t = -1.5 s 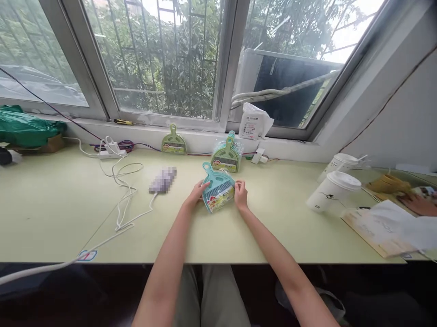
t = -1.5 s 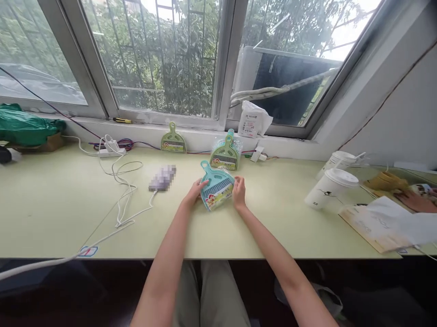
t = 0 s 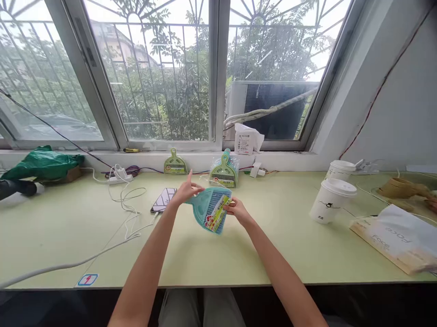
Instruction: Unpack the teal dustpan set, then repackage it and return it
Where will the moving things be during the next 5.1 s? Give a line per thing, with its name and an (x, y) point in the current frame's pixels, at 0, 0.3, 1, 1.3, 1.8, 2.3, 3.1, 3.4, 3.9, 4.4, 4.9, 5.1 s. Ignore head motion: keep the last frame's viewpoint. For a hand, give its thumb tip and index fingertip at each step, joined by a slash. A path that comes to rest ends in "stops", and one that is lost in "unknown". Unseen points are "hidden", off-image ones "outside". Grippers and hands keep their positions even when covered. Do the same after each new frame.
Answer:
teal dustpan: (208, 208) (216, 203) (220, 195) (210, 194) (221, 200) (206, 201) (218, 208) (233, 208) (233, 207) (236, 211) (219, 200) (209, 197)
small teal brush: (210, 208) (217, 203) (220, 195) (210, 195) (222, 202) (243, 206) (252, 214) (235, 209) (232, 207) (235, 212) (220, 201) (210, 198)
colorful paper label: (218, 213) (224, 209) (231, 201) (273, 195) (305, 218) stops
clear plastic bag: (201, 200) (178, 172) (153, 202) stops
left hand: (199, 185)/(190, 173) (173, 168)/(166, 162) (213, 195)/(213, 195) (199, 193)/(201, 194) (212, 201)/(212, 196) (194, 198)/(197, 197) (205, 207)/(204, 213) (225, 217)/(231, 216) (217, 212)/(221, 200) (217, 210)/(222, 209) (216, 202)/(212, 197) (205, 197)/(203, 194)
right hand: (222, 206)/(226, 201) (227, 201)/(231, 198) (234, 198)/(237, 201) (273, 199)/(262, 194) (240, 192)/(234, 192) (250, 193)/(247, 198) (247, 203)/(248, 203) (233, 209)/(233, 208) (229, 207)/(227, 207) (228, 210)/(228, 208) (252, 193)/(251, 191) (278, 202)/(287, 200)

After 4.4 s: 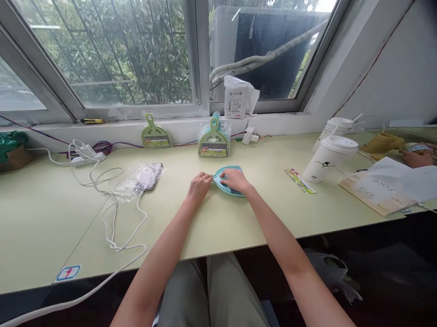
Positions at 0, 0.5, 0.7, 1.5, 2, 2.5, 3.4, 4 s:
teal dustpan: (230, 181) (211, 172) (198, 169) (193, 169) (204, 171) (208, 169) (216, 165) (224, 160)
small teal brush: (229, 182) (212, 173) (200, 171) (194, 170) (206, 172) (209, 169) (216, 164) (224, 159)
colorful paper label: (300, 181) (300, 181) (300, 180) (235, 171) (222, 167) (214, 174) (221, 167) (230, 163)
clear plastic bag: (137, 183) (137, 183) (137, 183) (137, 183) (137, 183) (137, 183) (131, 186) (185, 176)
left hand: (209, 182)/(215, 180) (207, 173)/(203, 168) (195, 170)/(191, 167) (188, 169)/(184, 167) (203, 169)/(198, 167) (212, 177)/(204, 166) (165, 171)/(164, 172) (179, 183)/(189, 186)
right hand: (221, 180)/(221, 179) (247, 160)/(245, 158) (273, 166)/(281, 164) (234, 171)/(236, 165) (223, 163)/(227, 156) (214, 169)/(225, 159) (223, 167)/(226, 162) (231, 164)/(235, 160)

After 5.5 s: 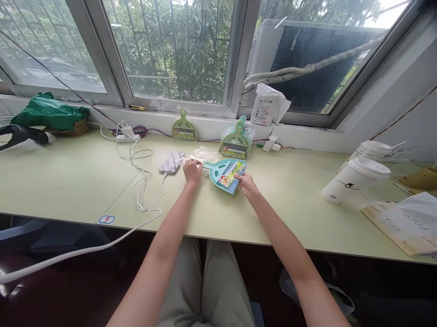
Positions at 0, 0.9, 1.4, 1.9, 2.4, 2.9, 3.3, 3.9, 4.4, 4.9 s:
teal dustpan: (226, 174) (231, 162) (235, 161) (227, 164) (227, 160) (232, 157) stops
small teal brush: (225, 173) (231, 161) (235, 160) (227, 163) (227, 159) (232, 156) stops
colorful paper label: (232, 174) (236, 167) (241, 166) (233, 167) (233, 165) (237, 164) stops
clear plastic bag: (203, 159) (207, 141) (217, 138) (213, 144) (219, 142) (229, 144) (233, 145) (234, 146) (232, 148) (233, 150)
left hand: (201, 164)/(202, 165) (202, 156)/(190, 150) (210, 161)/(200, 149) (210, 159)/(206, 149) (212, 157)/(214, 154) (226, 163)/(230, 163) (223, 162)/(228, 163) (229, 165)/(208, 152) (224, 163)/(204, 154) (222, 163)/(205, 156)
right hand: (234, 175)/(235, 170) (237, 167)/(239, 165) (240, 166)/(243, 165) (235, 167)/(237, 165) (234, 165)/(234, 166) (239, 164)/(239, 164) (238, 163)/(238, 162) (240, 164)/(241, 163) (236, 164)/(238, 163) (235, 164)/(237, 162)

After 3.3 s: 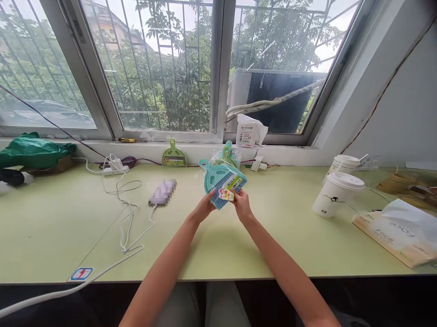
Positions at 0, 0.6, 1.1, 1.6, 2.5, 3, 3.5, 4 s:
teal dustpan: (223, 183) (226, 180) (224, 180) (223, 181) (233, 179) (228, 180) (217, 182) (215, 189)
small teal brush: (223, 182) (226, 180) (224, 179) (223, 180) (233, 178) (228, 179) (217, 181) (215, 188)
colorful paper label: (230, 188) (230, 188) (229, 188) (229, 188) (235, 186) (231, 187) (219, 189) (217, 195)
clear plastic bag: (223, 173) (223, 173) (221, 175) (222, 176) (231, 177) (229, 180) (217, 187) (217, 191)
left hand: (215, 188)/(220, 188) (221, 191)/(199, 180) (216, 189)/(196, 182) (214, 190)/(197, 183) (229, 194)/(209, 184) (223, 192)/(221, 187) (210, 189)/(208, 185) (206, 193)/(209, 192)

